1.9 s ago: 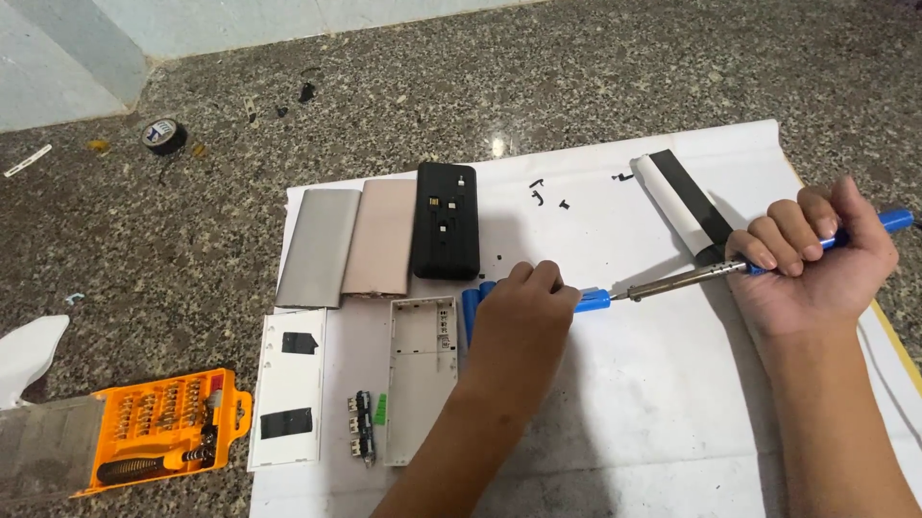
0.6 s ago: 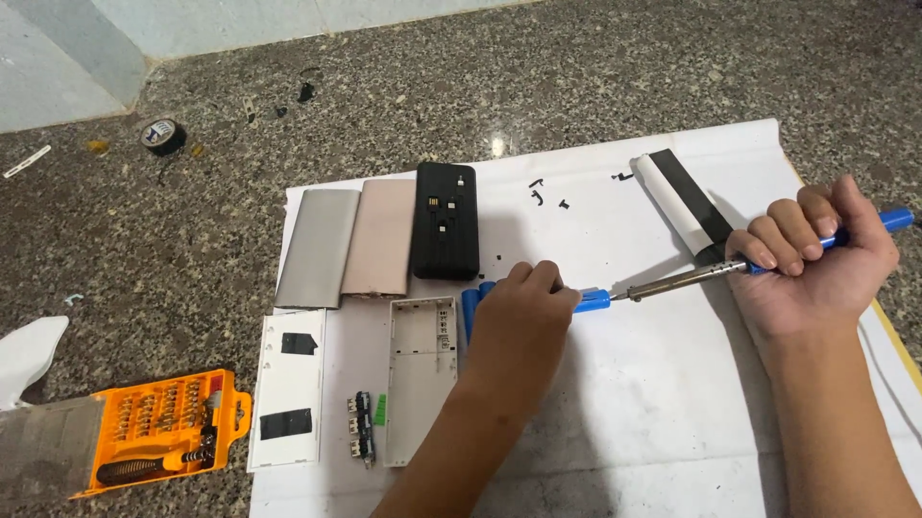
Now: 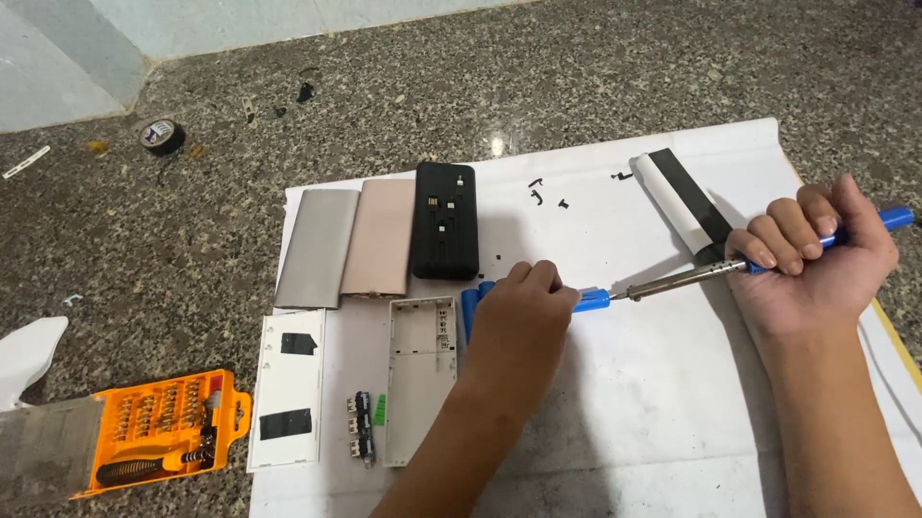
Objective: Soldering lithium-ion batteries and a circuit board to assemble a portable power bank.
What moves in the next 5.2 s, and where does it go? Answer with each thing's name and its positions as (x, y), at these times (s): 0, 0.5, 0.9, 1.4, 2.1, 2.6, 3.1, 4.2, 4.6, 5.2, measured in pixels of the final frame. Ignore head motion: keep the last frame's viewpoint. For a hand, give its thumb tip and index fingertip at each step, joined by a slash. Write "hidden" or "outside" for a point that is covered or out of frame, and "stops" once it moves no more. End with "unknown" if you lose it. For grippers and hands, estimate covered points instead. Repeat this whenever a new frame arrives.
left hand: (529, 316)/(552, 320) (526, 316)/(551, 320) (531, 314)/(552, 318) (527, 312)/(551, 320) (530, 315)/(555, 314) (528, 318)/(558, 310) (530, 316)/(561, 305) (533, 313)/(563, 305) (538, 316)/(566, 297) (540, 313)/(568, 297)

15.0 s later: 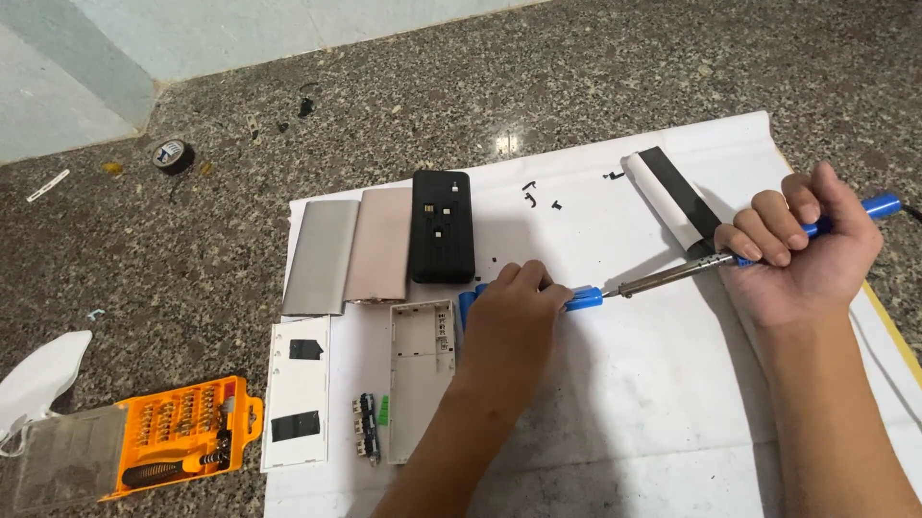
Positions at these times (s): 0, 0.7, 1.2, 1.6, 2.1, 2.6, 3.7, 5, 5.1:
blue-handled soldering iron: (751, 252) (751, 252) (751, 253) (751, 252) (750, 252) (754, 253) (768, 249) (767, 260) (768, 260)
metal tweezers: (572, 289) (572, 290) (572, 290) (573, 289) (573, 289) (572, 290) (580, 289) (596, 425) (597, 438)
blue cylindrical battery: (579, 299) (578, 300) (578, 300) (579, 299) (578, 299) (579, 300) (588, 301) (570, 332) (570, 332)
left hand: (543, 314)/(563, 293) (540, 316)/(561, 294) (544, 314)/(561, 291) (541, 317)/(564, 293) (538, 315)/(562, 295) (540, 315)/(562, 295) (579, 315)/(566, 308) (613, 399)/(604, 379) (590, 366)/(565, 314)
right hand: (814, 170)/(812, 223) (813, 169)/(812, 222) (816, 168)/(812, 223) (815, 168)/(811, 221) (815, 169)/(810, 221) (825, 166)/(814, 222) (852, 163)/(837, 219) (845, 185)/(833, 231) (848, 186)/(834, 230)

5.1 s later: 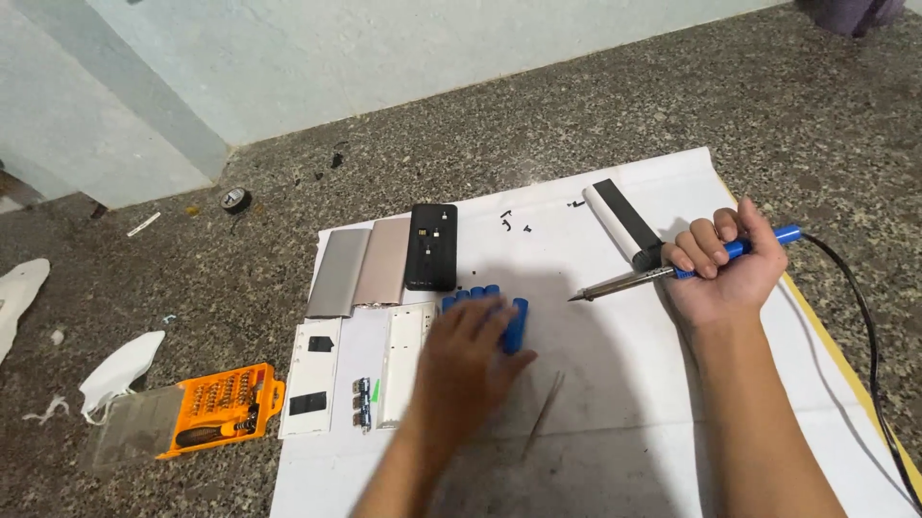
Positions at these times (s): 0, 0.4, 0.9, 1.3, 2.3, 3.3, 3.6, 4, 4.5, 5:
blue cylindrical battery: (516, 325) (517, 324) (511, 316) (515, 317) (516, 327) (494, 323) stops
blue cylindrical battery: (493, 307) (496, 315) (495, 316) (499, 318) (501, 326) (470, 315) stops
blue cylindrical battery: (477, 308) hidden hidden hidden (488, 331) (425, 310) (400, 333) stops
blue cylindrical battery: (461, 311) hidden hidden hidden hidden (411, 312) (383, 335) (384, 336) (388, 338) (389, 343)
blue cylindrical battery: (447, 317) hidden hidden hidden hidden hidden (368, 348) (369, 349) (369, 353) (368, 364)
left hand: (533, 352)/(512, 308) (521, 358)/(526, 297) (518, 340)/(515, 289) (526, 341)/(517, 296) (522, 352)/(518, 306) (455, 346)/(445, 286) (409, 367)/(410, 314) (409, 369)/(408, 313) (407, 376)/(407, 312) (407, 378)/(409, 315)

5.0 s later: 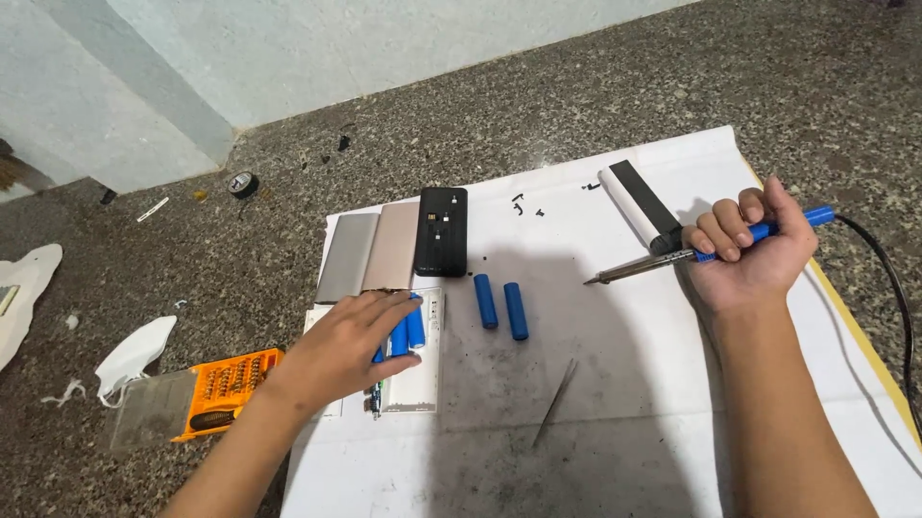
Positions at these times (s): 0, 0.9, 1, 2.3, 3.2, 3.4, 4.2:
blue cylindrical battery: (516, 311) (516, 311) (516, 311) (516, 311) (516, 311) (516, 311) (538, 317)
blue cylindrical battery: (486, 301) (486, 301) (486, 301) (486, 301) (486, 301) (496, 306) (506, 335)
blue cylindrical battery: (379, 350) (373, 347) (372, 347) (440, 335) (478, 319) (477, 319) hidden
left hand: (418, 364)/(419, 301) (411, 365)/(405, 289) (413, 366)/(404, 287) (483, 362)/(474, 282) (506, 336)/(497, 275) (505, 336)/(498, 275) (542, 340)/(544, 290)

